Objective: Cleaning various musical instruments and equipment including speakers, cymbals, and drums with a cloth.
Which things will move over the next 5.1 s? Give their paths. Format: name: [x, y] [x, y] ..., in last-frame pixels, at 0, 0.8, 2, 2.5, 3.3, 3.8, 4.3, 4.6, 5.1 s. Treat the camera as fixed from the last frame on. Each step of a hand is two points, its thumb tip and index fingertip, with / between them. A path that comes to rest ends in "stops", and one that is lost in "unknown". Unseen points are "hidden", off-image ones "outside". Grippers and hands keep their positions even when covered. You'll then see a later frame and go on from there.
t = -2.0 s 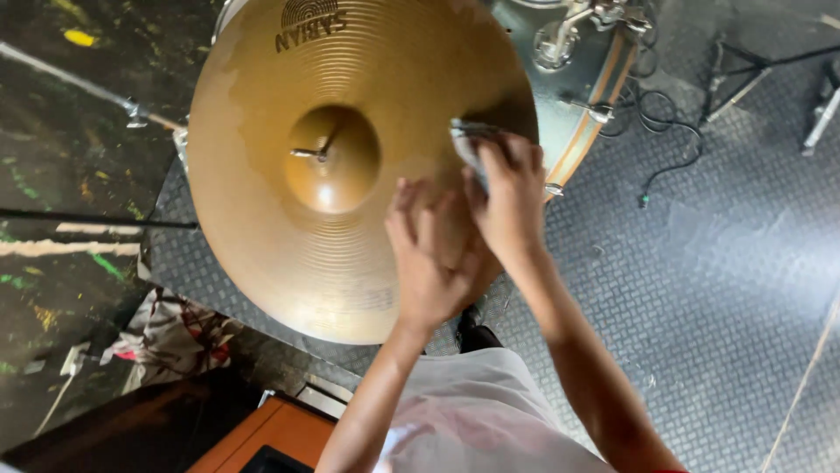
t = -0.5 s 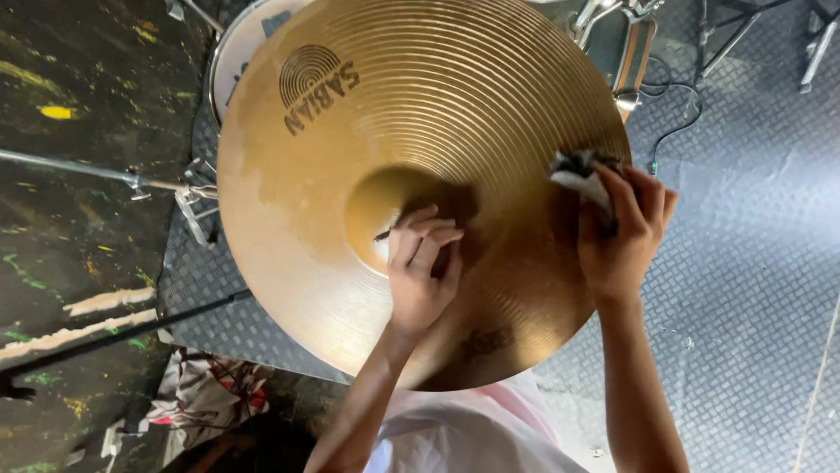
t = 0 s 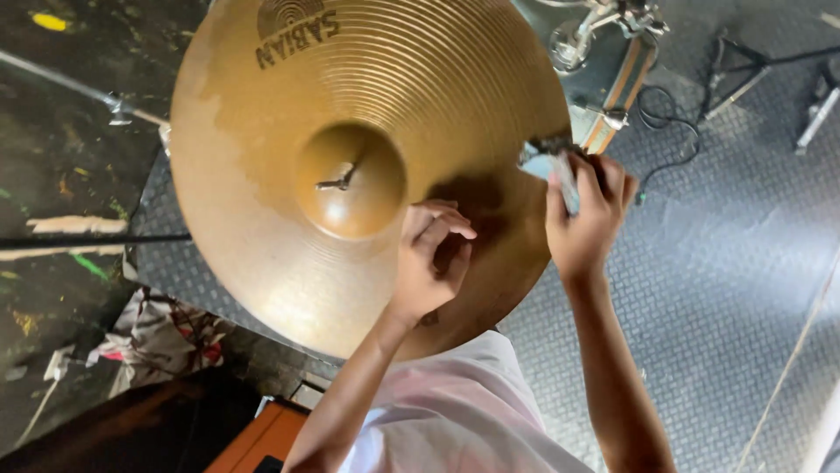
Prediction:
gray-blue cleaning cloth: [551, 166] [371, 162] [451, 253] [483, 196] [371, 255] [393, 244] [428, 169] [422, 284] [446, 235]
bronze Sabian cymbal: [357, 171] [344, 180] [353, 167] [349, 189] [351, 186] [353, 164] [345, 175] [361, 168] [352, 180]
left hand: [460, 247]/[467, 236] [377, 266]/[378, 246] [407, 251]/[413, 246] [464, 243]/[463, 236] [406, 313]/[401, 310] [348, 252]/[350, 226] [380, 253]/[369, 205] [370, 247]/[364, 205] [433, 239]/[418, 196]
right hand: [555, 175]/[566, 159] [395, 189]/[382, 152] [448, 283]/[452, 265] [506, 228]/[498, 194] [396, 266]/[373, 245] [396, 249]/[393, 234] [435, 186]/[428, 165] [418, 314]/[410, 284] [447, 259]/[447, 239]

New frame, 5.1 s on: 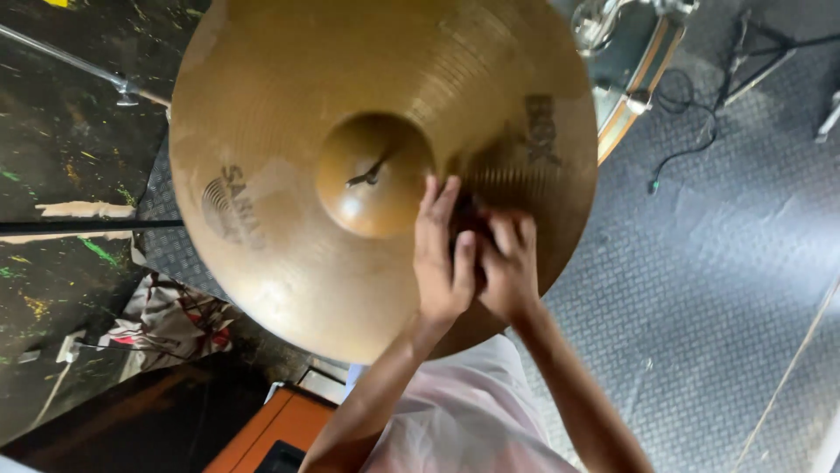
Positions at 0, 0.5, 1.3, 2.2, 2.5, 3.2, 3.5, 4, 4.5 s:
gray-blue cleaning cloth: [472, 226] [532, 127] [538, 38] [419, 202] [432, 236] [469, 172] [320, 265] [500, 189] [539, 216]
bronze Sabian cymbal: [378, 168] [384, 148] [373, 123] [386, 154] [381, 154] [372, 174] [373, 171] [382, 166] [379, 156]
left hand: [466, 231]/[449, 186] [454, 211]/[447, 175] [529, 117]/[499, 78] [433, 234]/[418, 223] [398, 253]/[363, 230] [387, 289]/[369, 258] [352, 302]/[332, 277] [406, 270]/[402, 245] [524, 196]/[529, 172]
right hand: [473, 251]/[473, 230] [535, 148]/[535, 110] [535, 53]/[534, 19] [438, 229]/[424, 203] [456, 251]/[446, 242] [478, 184]/[470, 163] [354, 276]/[341, 251] [519, 209]/[506, 183] [533, 227]/[538, 207]

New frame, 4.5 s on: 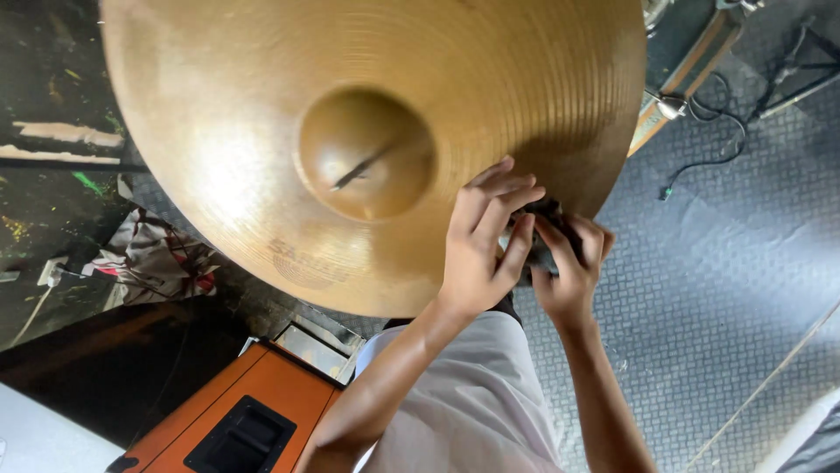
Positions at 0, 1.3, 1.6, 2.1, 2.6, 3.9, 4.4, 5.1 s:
gray-blue cleaning cloth: [539, 233] [485, 214] [351, 274] [270, 262] [334, 263] [271, 325] [344, 330] [479, 329]
bronze Sabian cymbal: [367, 142] [372, 152] [375, 150] [337, 173] [353, 163] [327, 201] [399, 167] [443, 184]
left hand: [525, 219]/[535, 193] [473, 263]/[464, 252] [383, 317]/[369, 311] [251, 301]/[224, 285] [277, 281]/[242, 264] [257, 335]/[231, 326] [349, 336]/[337, 328] [445, 352]/[434, 347]
right hand: [531, 243]/[539, 223] [500, 231]/[483, 202] [383, 289]/[346, 269] [293, 261]/[245, 248] [354, 267]/[317, 256] [297, 340]/[271, 328] [369, 332]/[337, 326] [491, 326]/[466, 325]

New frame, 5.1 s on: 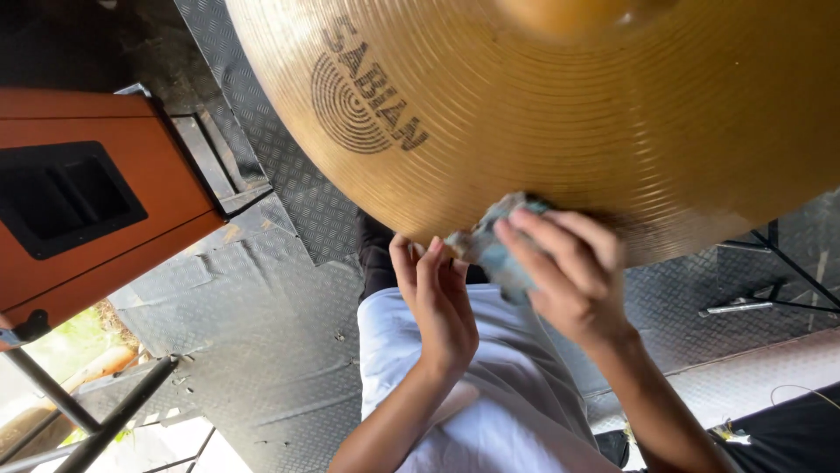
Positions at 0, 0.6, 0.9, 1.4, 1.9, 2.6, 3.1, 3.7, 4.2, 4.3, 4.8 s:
gray-blue cleaning cloth: [504, 243] [545, 240] [681, 194] [809, 142] outside [598, 327] [661, 444] outside outside outside outside
bronze Sabian cymbal: [577, 53] [526, 66] [516, 47] outside outside [531, 246] hidden hidden hidden hidden hidden
left hand: [433, 243]/[418, 230] [484, 239]/[539, 222] [571, 242]/[592, 223] [688, 195]/[751, 183] [688, 191]/[750, 171] [595, 300]/[621, 311] [668, 425]/[683, 433] outside outside outside outside
right hand: [515, 249]/[497, 228] [570, 245]/[554, 222] [696, 232]/[712, 183] [803, 173]/outside outside [582, 349]/[620, 328] [648, 460]/[680, 454] outside outside outside outside

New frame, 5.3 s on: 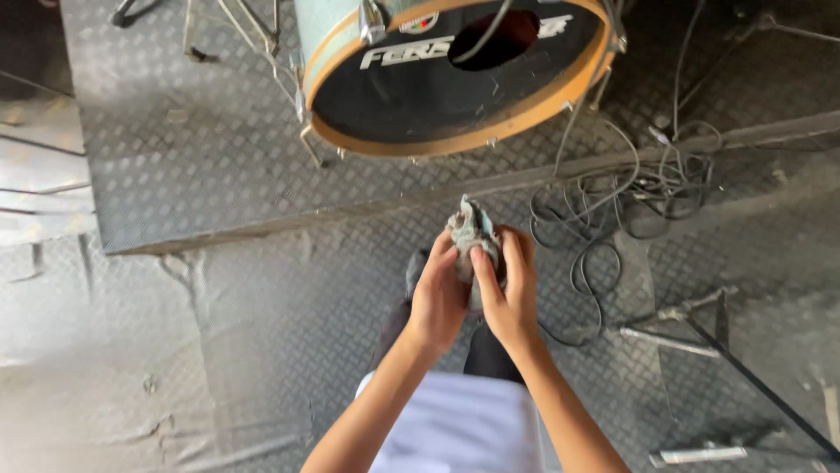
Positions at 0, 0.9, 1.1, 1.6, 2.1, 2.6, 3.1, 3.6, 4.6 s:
gray-blue cleaning cloth: [472, 243] [424, 163] [427, 166] [432, 156] [418, 51] [397, 52] [380, 66] [351, 92] [426, 104]
left hand: [452, 250]/[466, 222] [431, 182]/[410, 157] [432, 185]/[413, 159] [434, 176]/[420, 150] [415, 108]/[391, 85] [399, 118]/[378, 97] [390, 121]/[371, 104] [366, 148]/[351, 135] [408, 132]/[400, 117]
right hand: [476, 252]/[487, 232] [431, 170]/[426, 164] [434, 172]/[429, 165] [435, 161]/[433, 148] [415, 57]/[424, 41] [393, 67]/[392, 43] [391, 73]/[388, 57] [351, 107]/[346, 98] [422, 108]/[418, 104]

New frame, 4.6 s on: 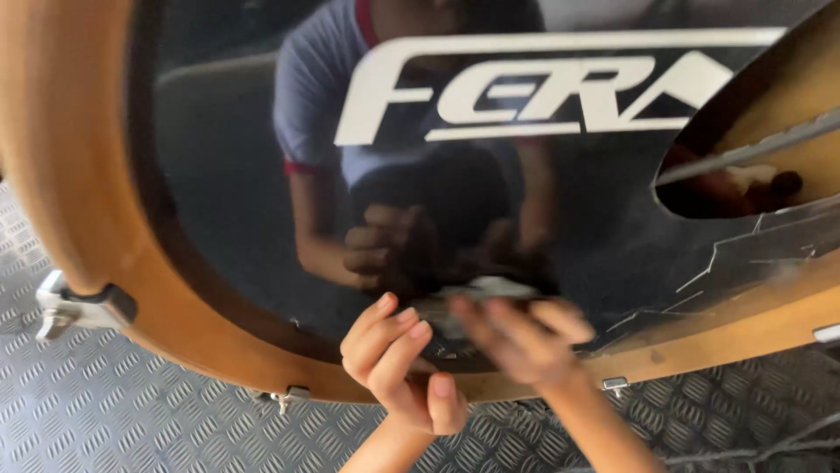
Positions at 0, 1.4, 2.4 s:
gray-blue cleaning cloth: [486, 302] [544, 283] [804, 217]
left hand: [440, 379]/[419, 330] [519, 398]/[511, 371] [808, 319]/[771, 295]
right hand: [474, 309]/[467, 300] [621, 299]/[652, 292] [787, 232]/[813, 195]

